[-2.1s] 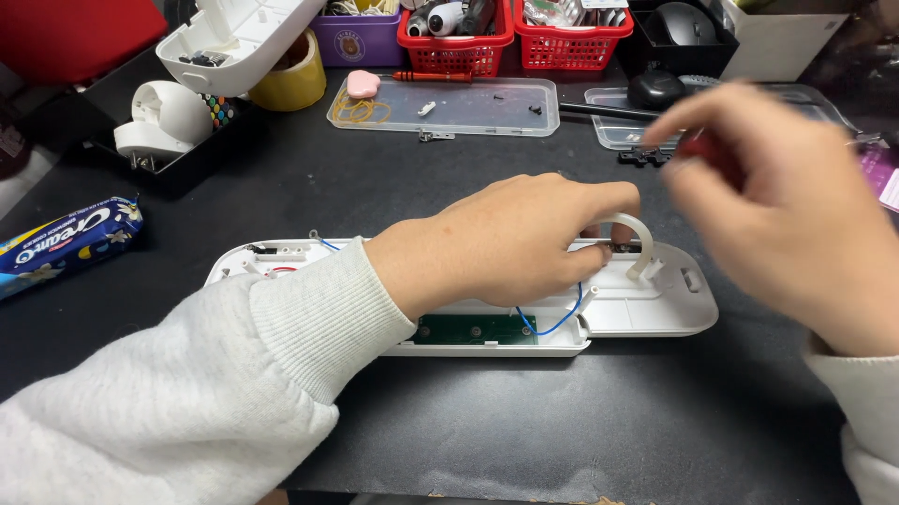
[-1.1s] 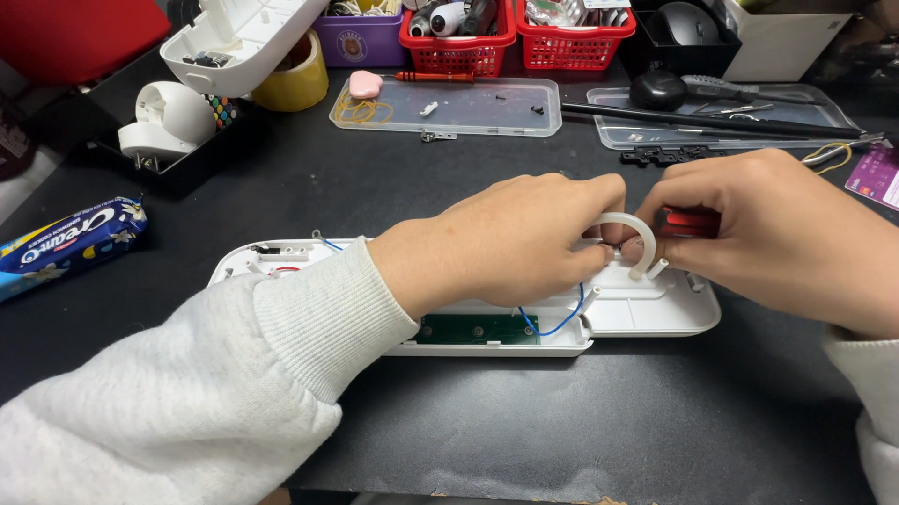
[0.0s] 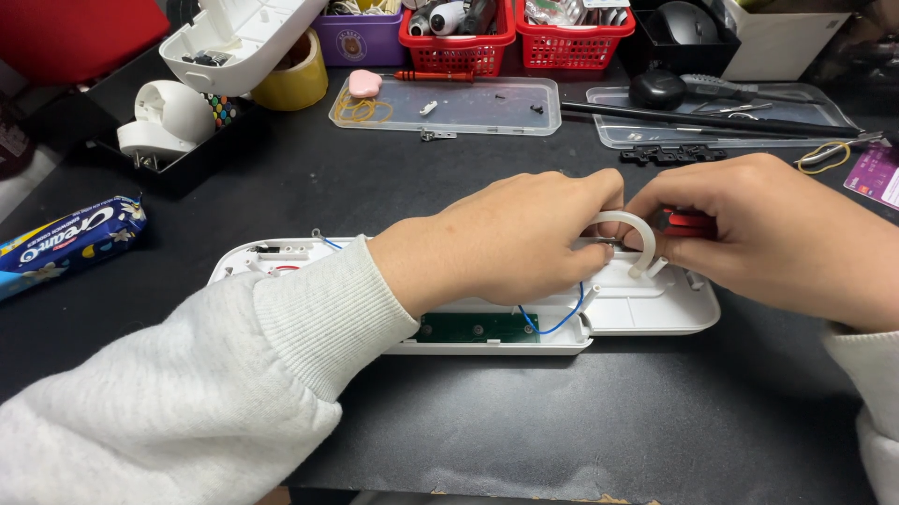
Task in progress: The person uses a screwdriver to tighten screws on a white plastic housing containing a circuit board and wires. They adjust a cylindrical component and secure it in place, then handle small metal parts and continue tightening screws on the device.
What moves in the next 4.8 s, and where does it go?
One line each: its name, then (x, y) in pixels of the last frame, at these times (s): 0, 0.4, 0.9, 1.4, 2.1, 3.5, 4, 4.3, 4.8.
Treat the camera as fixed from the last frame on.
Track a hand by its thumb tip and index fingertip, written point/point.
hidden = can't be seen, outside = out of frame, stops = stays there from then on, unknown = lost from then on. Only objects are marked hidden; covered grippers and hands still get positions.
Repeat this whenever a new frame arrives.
red-handled screwdriver: (688, 223) (695, 218) (696, 209) (696, 213) (698, 208) (699, 207) (712, 207) (706, 216) (715, 202)
small metal spring: (618, 243) (634, 228) (654, 209) (654, 214) hidden hidden hidden hidden hidden
right hand: (657, 243)/(630, 246) (652, 238)/(628, 236) (641, 228)/(647, 239) (639, 233)/(643, 239) (640, 232)/(645, 235) (655, 226)/(659, 236) (659, 229)/(662, 236) (660, 235)/(661, 248) (664, 216)/(668, 232)

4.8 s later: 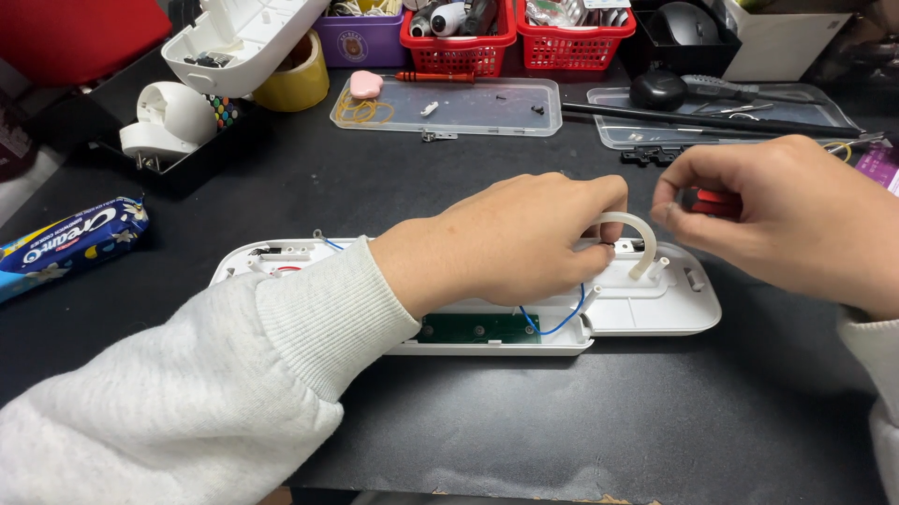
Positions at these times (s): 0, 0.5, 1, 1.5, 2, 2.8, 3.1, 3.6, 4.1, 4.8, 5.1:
red-handled screwdriver: (716, 202) (714, 199) (712, 193) (704, 202) (688, 225) (747, 161) (828, 66) (802, 92) (770, 111) (778, 107) (769, 106)
white plastic housing with circuit board, pump and wires: (468, 304) (468, 304) (468, 304) (468, 304) (470, 302) (511, 296) stops
small metal spring: hidden (656, 207) (630, 201) (628, 201) hidden hidden hidden hidden hidden hidden hidden
small silver screw: hidden (610, 247) (610, 247) (610, 247) (610, 247) (610, 247) (610, 247) (610, 247) (655, 237) stops
left hand: (599, 245)/(594, 247) (612, 209)/(601, 217) (619, 192)/(615, 210) (615, 195)/(606, 212) (608, 203)/(599, 209) (563, 185)/(532, 211) (563, 188)/(532, 216) stops
right hand: (666, 217)/(670, 233) (645, 217)/(649, 228) (642, 205)/(645, 204) (645, 223)/(639, 215) (654, 256)/(646, 254) (703, 191)/(680, 158) (808, 40)/(761, 54) (795, 71)/(838, 19) (744, 103)/(813, 38) (727, 113)/(826, 22) (741, 100)/(793, 20)

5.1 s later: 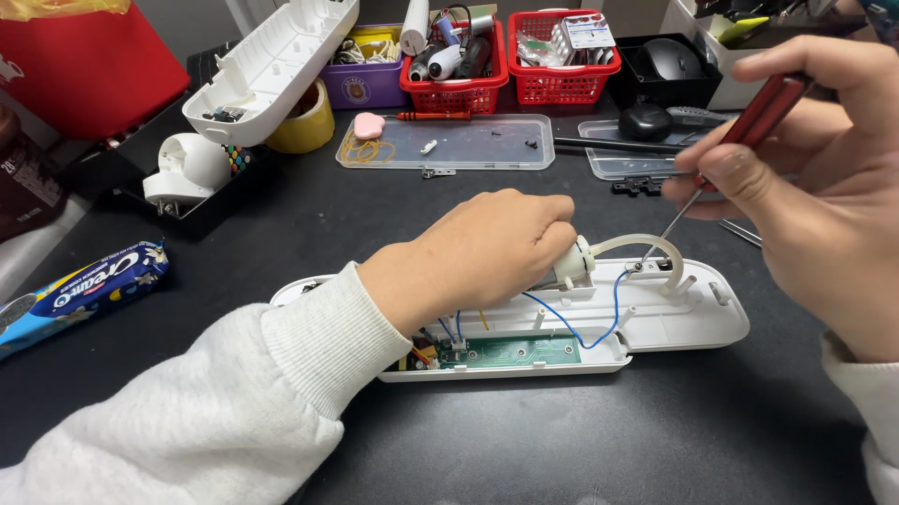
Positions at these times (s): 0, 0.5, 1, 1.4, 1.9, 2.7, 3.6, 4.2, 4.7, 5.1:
right hand: (706, 144)/(746, 73) (714, 145)/(745, 72) (718, 148)/(728, 69) (714, 146)/(721, 62) (717, 147)/(721, 49) (717, 142)/(723, 68) (705, 146)/(728, 51) (748, 136)/(746, 49) (705, 152)/(734, 58) (731, 133)/(741, 38)

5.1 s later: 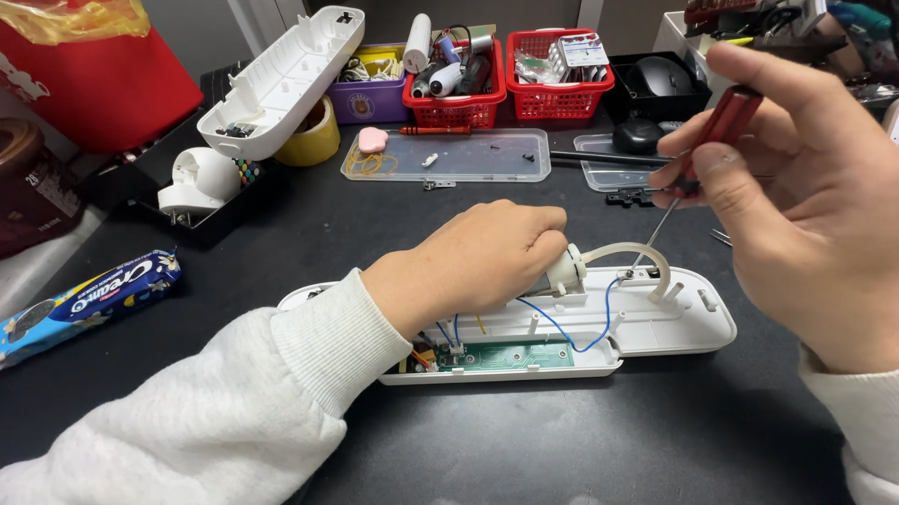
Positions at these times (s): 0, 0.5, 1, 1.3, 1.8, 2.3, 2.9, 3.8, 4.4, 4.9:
red-handled screwdriver: (705, 153) (720, 159) (708, 154) (737, 152) (697, 222) (679, 246) (676, 248) (672, 240) (709, 194) (702, 215)
small silver screw: (628, 274) (629, 273) (630, 273) (630, 273) (630, 273) (624, 272) (624, 271) (627, 258) (658, 195) (626, 214)
left hand: (545, 234)/(522, 258) (547, 233)/(522, 259) (547, 234)/(522, 257) (547, 233)/(523, 258) (546, 233)/(521, 259) (547, 233)/(522, 259) (547, 233)/(522, 259) (547, 233)/(523, 260) (542, 226)/(526, 245) (583, 227)/(575, 224)
right hand: (707, 148)/(713, 62) (730, 158)/(718, 98) (714, 145)/(730, 52) (762, 135)/(763, 64) (652, 243)/(632, 236) (640, 267)/(627, 268) (630, 266)/(635, 264) (638, 258)/(636, 261) (666, 190)/(668, 211) (634, 225)/(643, 209)

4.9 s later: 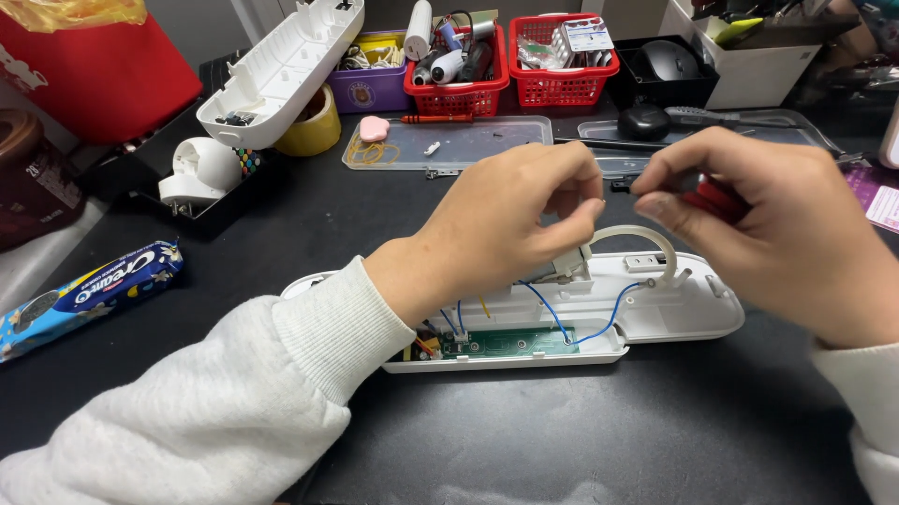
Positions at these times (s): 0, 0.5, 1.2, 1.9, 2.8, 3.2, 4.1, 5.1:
red-handled screwdriver: (714, 198) (700, 210) (709, 198) (709, 203) (724, 219) (734, 223) (756, 220) (593, 121)
small metal plate with holes: (645, 261) (645, 261) (645, 261) (645, 261) (649, 261) (654, 259) (690, 250) (540, 144)
small silver screw: (635, 198) (623, 217) (627, 204) hidden hidden hidden hidden hidden
left hand: (591, 211)/(583, 208) (612, 224)/(608, 215) (618, 211)/(611, 207) (603, 231)/(599, 232) (584, 229)/(584, 231) (586, 225)/(578, 226) (397, 173)/(395, 176) (403, 169)/(378, 164)
right hand: (643, 209)/(652, 193) (632, 226)/(635, 207) (637, 209)/(648, 192) (655, 221)/(663, 226) (680, 247)/(672, 248) (683, 266)/(679, 254) (700, 249)/(693, 250) (569, 157)/(556, 144)

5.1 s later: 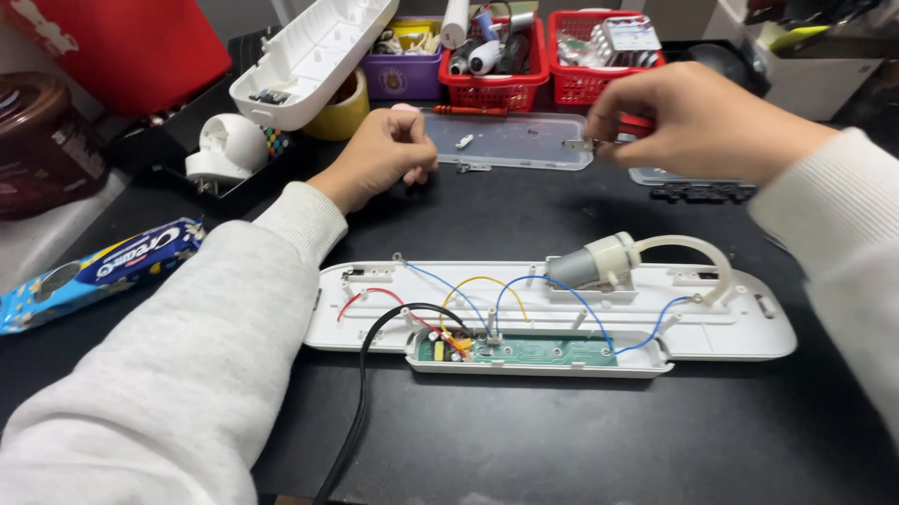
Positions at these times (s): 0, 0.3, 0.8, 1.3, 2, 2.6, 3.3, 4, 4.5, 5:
red-handled screwdriver: (635, 123) (575, 155) (574, 153) (575, 157) (560, 141) (561, 136) (565, 130) (569, 137) (566, 137) (561, 146)
small metal plate with holes: (579, 144) (537, 180) (534, 168) (532, 165) hidden hidden (531, 162) stops
small metal spring: hidden hidden (439, 151) (438, 151) (503, 159) (511, 144) (511, 134) (512, 138) stops
left hand: (431, 161)/(406, 154) (433, 157)/(421, 151) (432, 154)/(428, 151) (432, 154)/(428, 151) (499, 166)/(493, 160) (512, 148)/(504, 142) (506, 140)/(513, 136) (508, 144)/(517, 149) stops
right hand: (606, 160)/(593, 146) (558, 187)/(542, 177) (552, 173)/(536, 162) (552, 179)/(546, 176) (513, 174)/(513, 152) (515, 163)/(512, 136) (516, 140)/(513, 130) (514, 141)/(513, 131) (515, 144)/(518, 133) (528, 149)/(521, 134)

